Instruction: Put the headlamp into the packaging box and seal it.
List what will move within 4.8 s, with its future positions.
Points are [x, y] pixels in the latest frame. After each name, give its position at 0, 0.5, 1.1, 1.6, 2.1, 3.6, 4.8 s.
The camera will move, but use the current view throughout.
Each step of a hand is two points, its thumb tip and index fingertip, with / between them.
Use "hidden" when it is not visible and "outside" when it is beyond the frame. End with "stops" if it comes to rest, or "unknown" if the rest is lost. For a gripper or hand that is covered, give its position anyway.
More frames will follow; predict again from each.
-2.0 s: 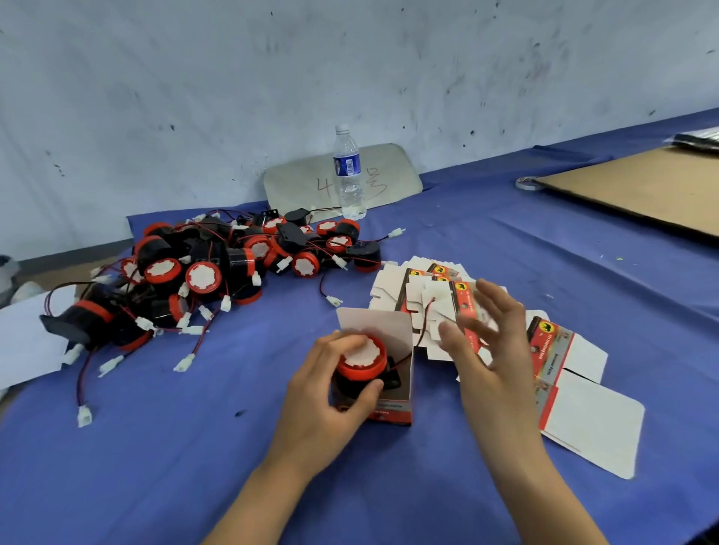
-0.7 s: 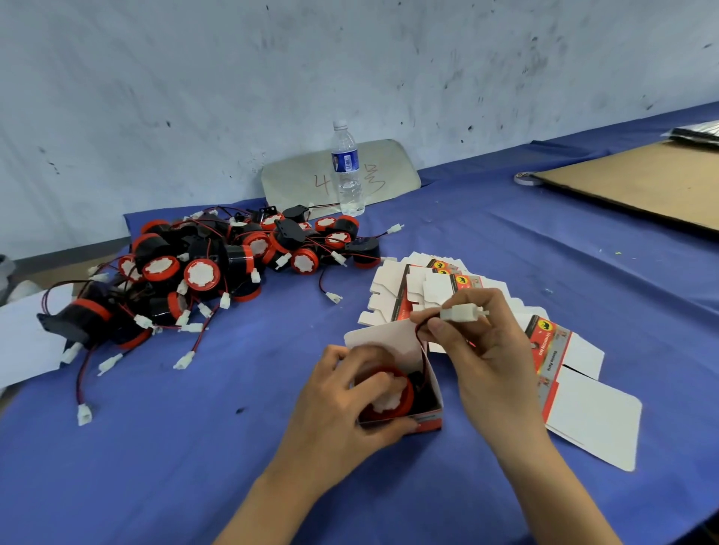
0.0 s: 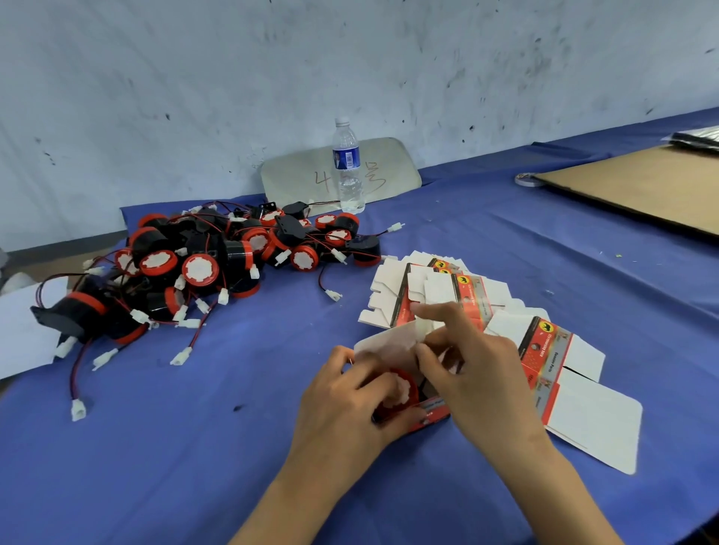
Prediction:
red and black headlamp with wire: [395, 391] [392, 389] [394, 388] [390, 391] [385, 372] hidden hidden
red and white packaging box: [407, 388] [404, 383] [400, 382] [395, 379] [399, 376] [388, 371] [397, 387]
left hand: [431, 398]/[394, 397] [426, 400]/[393, 394] [426, 400]/[394, 392] [417, 401]/[399, 384] [394, 385]/[370, 312] [373, 392]/[390, 358] [426, 413]/[419, 382]
right hand: [418, 349]/[401, 313] [417, 342]/[422, 331] [417, 361]/[418, 382] [411, 375]/[408, 373] [421, 348]/[424, 309] [376, 388]/[399, 373] [386, 382]/[380, 357]

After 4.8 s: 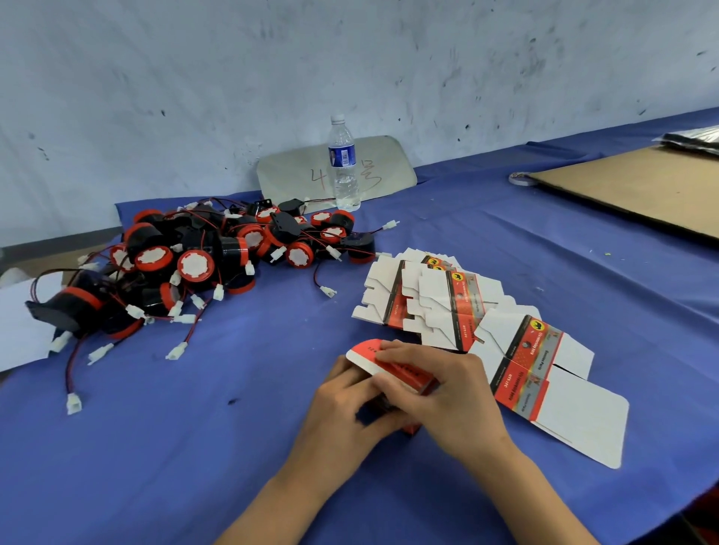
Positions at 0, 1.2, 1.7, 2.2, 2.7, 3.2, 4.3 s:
red and white packaging box: [389, 380] [380, 371] [380, 368] [382, 361] [383, 361] [385, 363] [382, 384]
left hand: [416, 404]/[410, 375] [406, 404]/[374, 348] [400, 396]/[374, 350] [375, 376]/[367, 363] [376, 375]/[386, 355] [385, 375]/[378, 352] [395, 390]/[381, 350]
right hand: [378, 375]/[372, 350] [398, 382]/[364, 346] [391, 387]/[365, 351] [404, 360]/[396, 356] [407, 363]/[396, 356] [407, 360]/[394, 361] [368, 412]/[384, 355]

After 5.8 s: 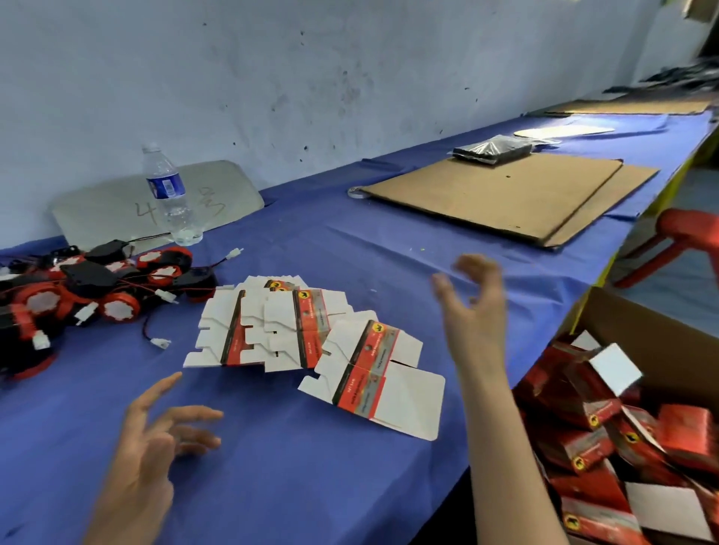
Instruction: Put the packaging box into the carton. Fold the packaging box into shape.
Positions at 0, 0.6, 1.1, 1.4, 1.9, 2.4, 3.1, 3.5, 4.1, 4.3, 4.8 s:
red and white packaging box: [375, 374] [364, 294] [133, 434] [136, 443] [164, 438] [191, 430] [144, 468] [171, 450] [179, 440] [167, 445] [164, 463]
left hand: [158, 433]/[183, 378] [165, 435]/[185, 377] [164, 474]/[145, 390] [174, 436]/[141, 384] [202, 459]/[126, 393] [215, 456]/[153, 387] [123, 463]/[80, 420] [142, 441]/[147, 398] [163, 420]/[193, 409] [123, 417]/[174, 416] [177, 436]/[166, 390]
right hand: [434, 268]/[465, 246] [383, 297]/[363, 292] [135, 479]/[196, 333] [147, 467]/[180, 335] [217, 398]/[198, 349] [245, 391]/[222, 334] [201, 409]/[170, 363] [223, 414]/[223, 391] [217, 369]/[197, 382] [194, 428]/[198, 358] [176, 443]/[164, 401]

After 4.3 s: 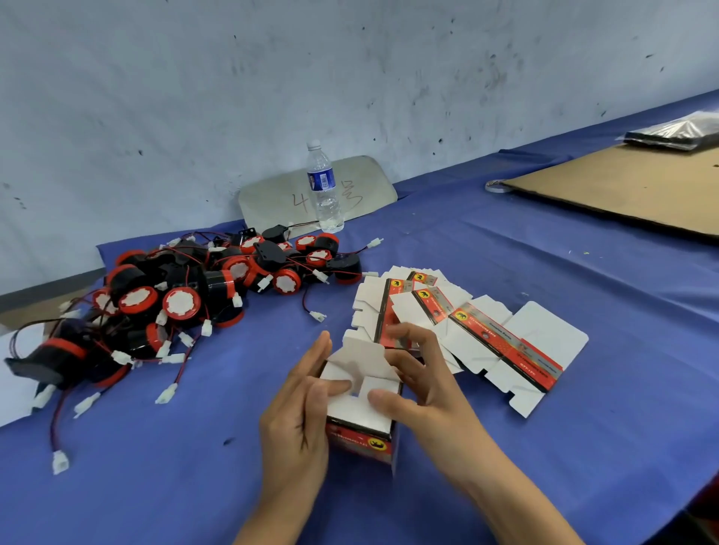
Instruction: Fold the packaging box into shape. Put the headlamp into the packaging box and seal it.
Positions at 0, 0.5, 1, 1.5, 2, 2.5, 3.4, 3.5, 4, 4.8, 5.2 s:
red and white packaging box: [362, 407] [365, 423] [375, 398] [374, 407] [372, 383] [368, 373] [368, 373] [368, 373] [368, 373] [363, 394] [371, 388]
red and black headlamp with wire: hidden hidden hidden hidden [203, 269] [221, 256] [390, 408] [366, 386] [344, 380] [352, 400] [376, 385]
left hand: [320, 374]/[349, 383] [362, 401]/[348, 358] [407, 453]/[344, 342] [380, 443]/[341, 357] [238, 294]/[218, 250] [248, 261]/[211, 228] [435, 439]/[390, 346] [407, 407]/[364, 337] [359, 385]/[364, 344] [382, 397]/[382, 369] [390, 401]/[386, 351]
right hand: [371, 397]/[375, 335] [359, 406]/[351, 367] [394, 393]/[368, 333] [383, 427]/[365, 306] [350, 460]/[306, 448] [388, 380]/[350, 358] [434, 346]/[428, 298] [439, 334]/[440, 301] [470, 329]/[482, 286] [377, 396]/[345, 372] [425, 415]/[394, 377]

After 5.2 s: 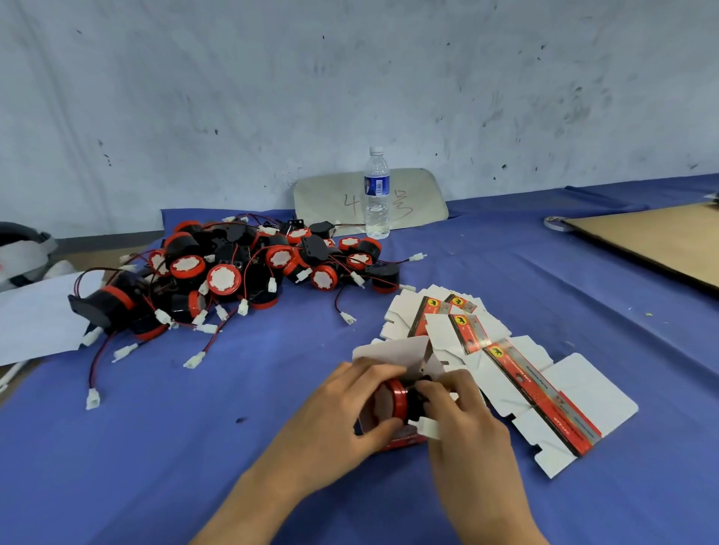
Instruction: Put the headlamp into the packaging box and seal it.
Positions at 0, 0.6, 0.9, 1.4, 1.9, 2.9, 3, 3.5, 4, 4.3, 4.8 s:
red and white packaging box: [398, 407] [402, 414] [405, 419] [396, 419] [392, 415] [387, 415] [385, 415] [393, 423] [398, 424] [402, 415] [417, 400]
red and black headlamp with wire: [395, 402] [392, 409] [392, 420] [391, 423] [395, 422] [397, 418] [396, 418] [401, 426] [402, 424] [394, 413] [409, 415]
left hand: [407, 422]/[413, 370] [421, 431]/[420, 374] [403, 406]/[405, 393] [414, 409]/[411, 400] [403, 407]/[400, 402] [398, 406]/[417, 382] [397, 406]/[417, 378] [384, 414]/[414, 412] [386, 409]/[400, 414] [414, 409]/[423, 360] [426, 436]/[403, 349]
right hand: [439, 446]/[415, 398] [430, 412]/[422, 401] [445, 375]/[461, 387] [446, 367]/[448, 364] [447, 369]/[447, 356] [410, 395]/[412, 388] [411, 394]/[414, 386] [422, 383]/[420, 382] [430, 411]/[429, 423] [429, 419]/[426, 428] [429, 410]/[418, 377]

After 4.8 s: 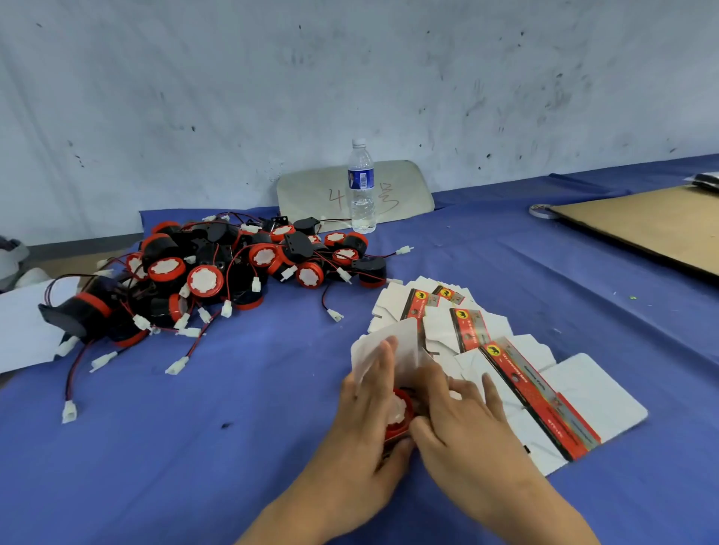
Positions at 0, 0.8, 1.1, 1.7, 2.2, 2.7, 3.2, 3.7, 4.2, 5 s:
red and white packaging box: [398, 399] [387, 395] [386, 396] [397, 399] [388, 412] [388, 407] [388, 405] [394, 402] [399, 404] [388, 416]
left hand: [415, 432]/[389, 345] [395, 421]/[407, 384] [403, 413]/[406, 366] [385, 397]/[412, 386] [381, 396]/[356, 321] [361, 389]/[351, 383] [354, 392]/[366, 377] [353, 390]/[369, 379] [363, 392]/[373, 397] [388, 463]/[384, 363]
right hand: [418, 405]/[406, 372] [402, 422]/[406, 392] [399, 401]/[390, 368] [414, 384]/[419, 330] [381, 399]/[387, 388] [380, 405]/[362, 378] [384, 414]/[373, 386] [391, 408]/[379, 391] [397, 419]/[381, 387] [403, 402]/[393, 372]

